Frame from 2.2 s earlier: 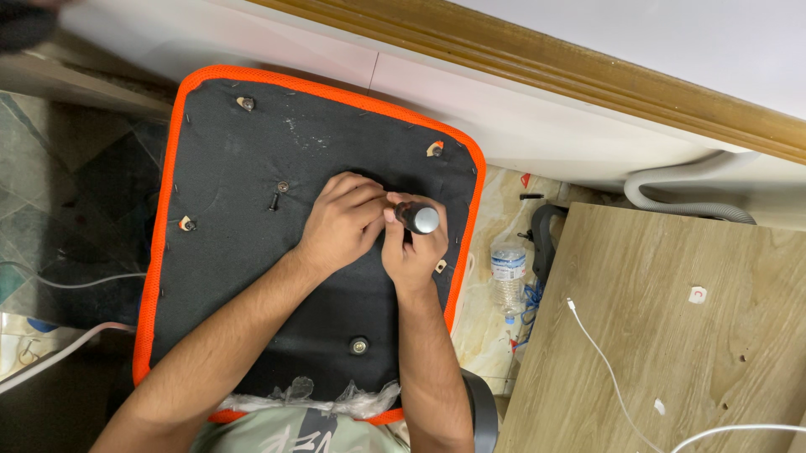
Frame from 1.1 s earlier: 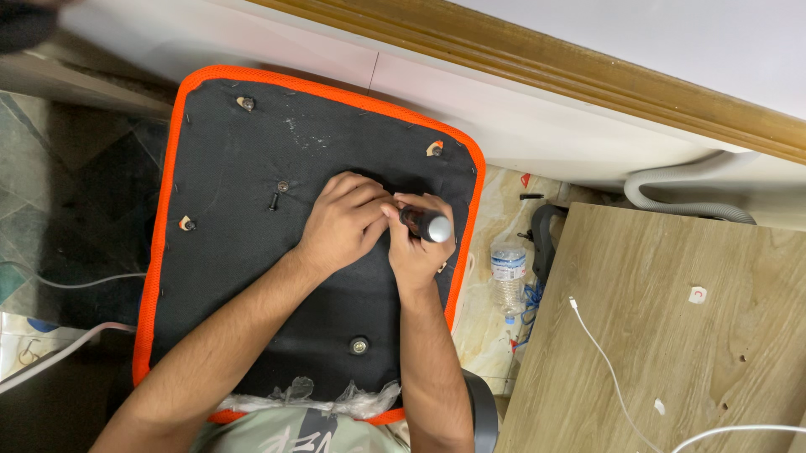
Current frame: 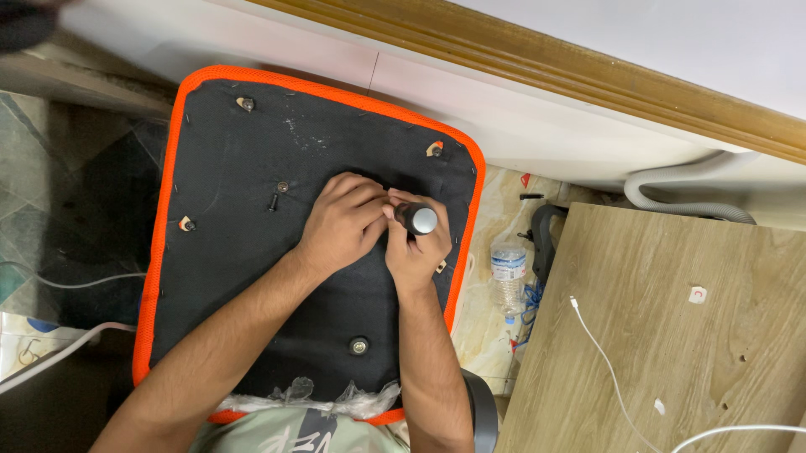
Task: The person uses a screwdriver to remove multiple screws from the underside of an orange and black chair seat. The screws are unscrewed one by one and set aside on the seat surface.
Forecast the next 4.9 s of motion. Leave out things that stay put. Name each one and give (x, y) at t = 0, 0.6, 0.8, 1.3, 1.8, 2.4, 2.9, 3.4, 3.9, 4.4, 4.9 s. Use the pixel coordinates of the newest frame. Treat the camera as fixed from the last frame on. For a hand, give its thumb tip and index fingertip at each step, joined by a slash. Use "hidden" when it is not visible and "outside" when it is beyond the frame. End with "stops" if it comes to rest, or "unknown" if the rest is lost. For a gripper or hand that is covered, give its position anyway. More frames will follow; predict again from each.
black and red screwdriver: (416, 218) (438, 209) (414, 223) (391, 211) (431, 226) (437, 250) (429, 215) (435, 214) (429, 209) (422, 231) (426, 214)

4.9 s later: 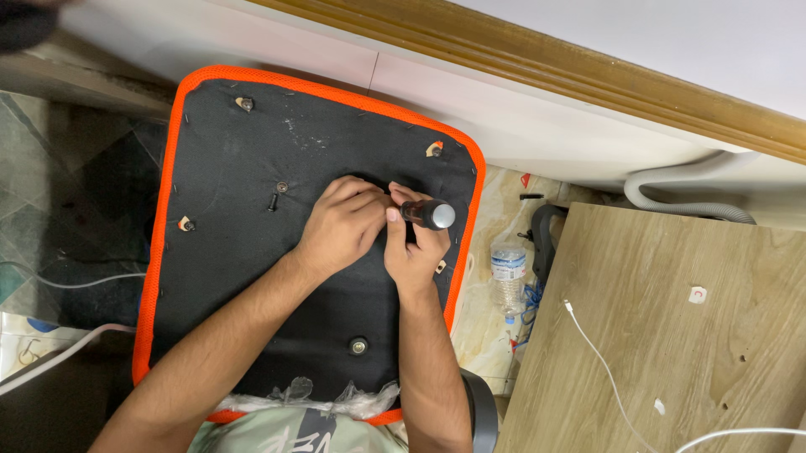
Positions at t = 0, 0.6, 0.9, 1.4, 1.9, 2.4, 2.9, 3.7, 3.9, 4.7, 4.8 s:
black and red screwdriver: (426, 214) (411, 210) (412, 221) (415, 213) (418, 221) (418, 220) (417, 222) (418, 229) stops

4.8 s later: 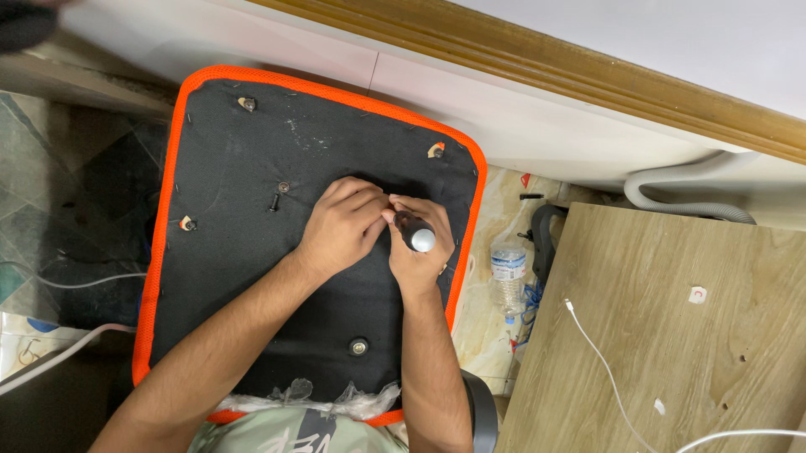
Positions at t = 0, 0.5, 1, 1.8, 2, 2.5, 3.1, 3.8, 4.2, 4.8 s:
black and red screwdriver: (414, 232) (397, 230) (409, 233) (435, 268) (436, 273) (445, 290) (449, 287) (454, 281) (398, 269) (458, 208)
left hand: (387, 212)/(388, 206) (386, 208)/(384, 207) (389, 211)/(389, 203) (392, 214)/(389, 206) (387, 218)/(394, 203) (388, 216)/(385, 206) (387, 221)/(385, 205) (387, 219)/(386, 204) (388, 215)/(385, 204) (400, 225)/(388, 205)
right hand: (382, 209)/(394, 206) (384, 210)/(385, 201) (389, 209)/(391, 208) (388, 211)/(413, 191) (397, 211)/(416, 191) (428, 219)/(424, 203) (427, 215)/(417, 203) (425, 218)/(414, 208) (373, 217)/(397, 196) (421, 220)/(424, 214)

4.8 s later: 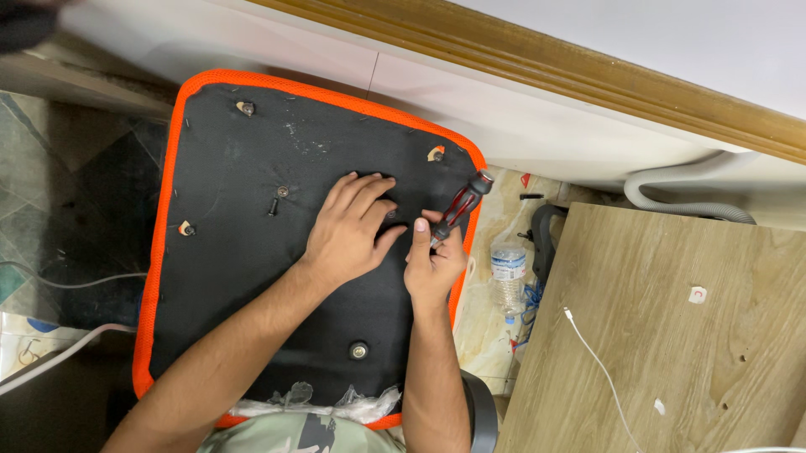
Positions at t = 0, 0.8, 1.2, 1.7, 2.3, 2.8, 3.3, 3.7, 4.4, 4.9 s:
black and red screwdriver: (458, 210) (438, 200) (441, 207) (476, 248) (527, 281) (539, 300) (532, 317) (516, 323) (498, 321) (506, 315)
left hand: (400, 227)/(388, 207) (381, 237)/(381, 203) (358, 226)/(360, 215) (394, 262)/(391, 253) (438, 291)/(444, 276) (440, 291)/(456, 282) (449, 289)/(460, 274) (449, 286)/(460, 270) (440, 290)/(450, 280) (435, 289)/(443, 281)
right hand: (421, 222)/(424, 216) (408, 223)/(417, 217) (412, 226)/(422, 226) (437, 263)/(439, 246) (518, 296)/(494, 270) (531, 313)/(506, 287) (543, 337)/(503, 294) (521, 343)/(483, 296) (488, 331)/(478, 292) (473, 301)/(487, 278)

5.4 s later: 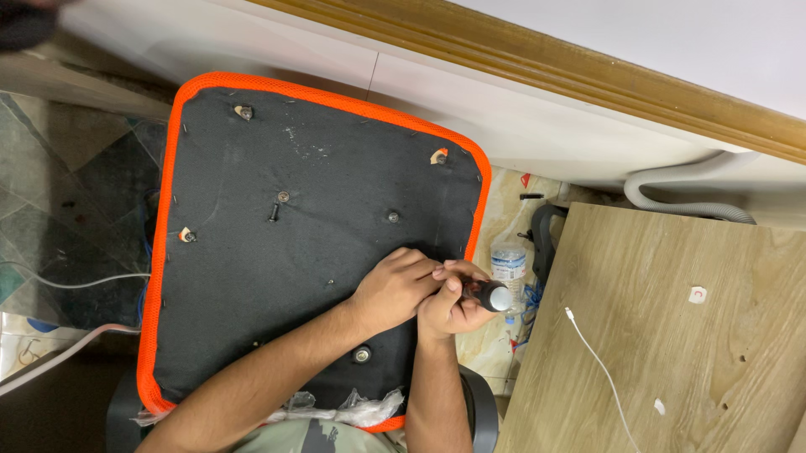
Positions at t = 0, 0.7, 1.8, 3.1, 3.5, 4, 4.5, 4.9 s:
black and red screwdriver: (484, 293) (501, 297) (506, 284) (478, 277) (492, 268) (491, 273) (512, 284) (502, 274)
right hand: (457, 280)/(478, 273) (466, 290)/(489, 281) (466, 280)/(497, 268) (469, 292)/(469, 258) (458, 274)/(477, 263) (473, 293)/(475, 256) (488, 297)/(483, 257) (469, 284)/(486, 263)

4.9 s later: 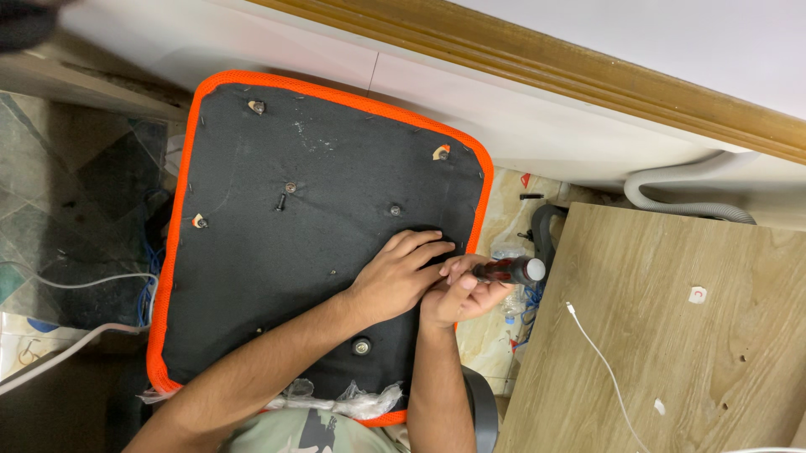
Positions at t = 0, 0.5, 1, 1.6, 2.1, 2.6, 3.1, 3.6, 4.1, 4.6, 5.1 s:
black and red screwdriver: (506, 271) (506, 274) (519, 283) (506, 287) (496, 282) (501, 279) (488, 267) (484, 274) (500, 280) (510, 284) (511, 289)
right hand: (473, 280)/(490, 260) (488, 288)/(491, 255) (485, 283)/(505, 265) (478, 294)/(494, 268) (474, 295)/(499, 267) (473, 288)/(485, 260) (467, 276)/(473, 257) (463, 281)/(474, 257) (469, 281)/(485, 266) (476, 283)/(491, 267) (477, 291)/(486, 266)

